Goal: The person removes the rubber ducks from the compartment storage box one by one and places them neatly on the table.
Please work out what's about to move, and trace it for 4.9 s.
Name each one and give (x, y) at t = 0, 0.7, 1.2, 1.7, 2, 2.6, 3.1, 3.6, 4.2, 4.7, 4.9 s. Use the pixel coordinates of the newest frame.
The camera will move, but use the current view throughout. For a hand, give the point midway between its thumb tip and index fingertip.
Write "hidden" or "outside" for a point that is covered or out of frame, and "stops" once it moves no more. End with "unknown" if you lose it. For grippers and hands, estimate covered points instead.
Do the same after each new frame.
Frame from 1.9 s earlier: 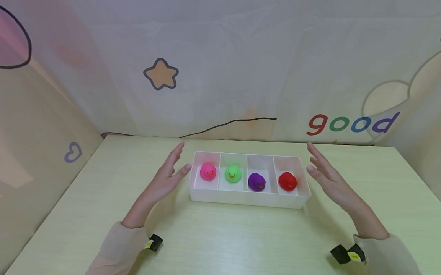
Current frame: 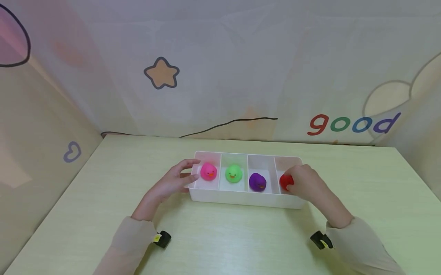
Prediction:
red rubber duck: (286, 182) (284, 181) (288, 172) (297, 163) (305, 160) (317, 160) (314, 165) (313, 170) stops
right hand: (282, 182) (283, 182) (285, 171) (299, 160) (306, 157) (315, 156) (312, 161) (311, 164) (310, 167) stops

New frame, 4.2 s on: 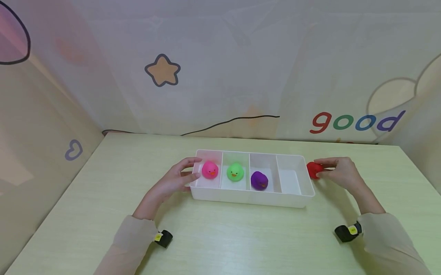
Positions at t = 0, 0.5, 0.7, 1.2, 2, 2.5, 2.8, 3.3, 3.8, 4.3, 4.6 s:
right hand: (312, 165) (312, 167) (312, 167) (312, 166) (302, 162) (286, 165) (278, 167) (265, 170) (256, 174) (257, 180) (257, 179)

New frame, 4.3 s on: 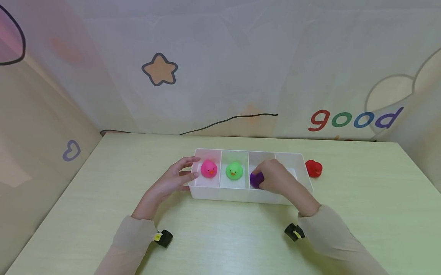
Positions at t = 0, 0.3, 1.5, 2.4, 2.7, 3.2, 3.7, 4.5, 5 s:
purple rubber duck: (256, 180) (256, 180) (264, 166) (291, 160) (302, 159) (318, 158) (329, 159) (334, 164) (332, 168)
right hand: (256, 178) (256, 177) (265, 164) (291, 158) (301, 156) (318, 154) (327, 155) (331, 160) (329, 164)

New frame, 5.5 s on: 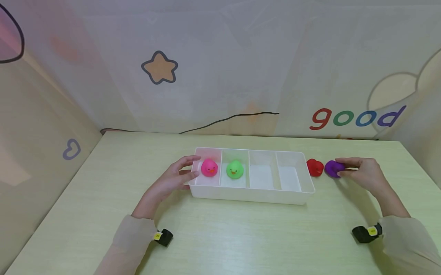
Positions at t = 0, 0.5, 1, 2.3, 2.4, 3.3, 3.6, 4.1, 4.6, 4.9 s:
right hand: (331, 165) (331, 166) (331, 165) (303, 158) (298, 159) (262, 160) (252, 161) (237, 163) (229, 165) (230, 167)

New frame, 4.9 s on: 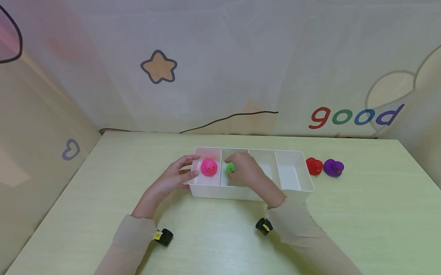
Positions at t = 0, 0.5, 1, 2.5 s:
green rubber duck: (231, 168) (228, 172) (229, 170) (281, 155)
right hand: (230, 166) (237, 172) (230, 166) (279, 153)

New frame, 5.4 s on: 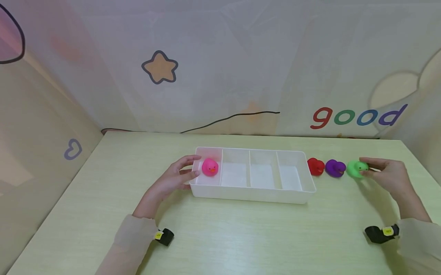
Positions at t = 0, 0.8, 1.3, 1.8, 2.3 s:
right hand: (351, 163) (349, 165) (349, 160) (343, 154) (323, 155)

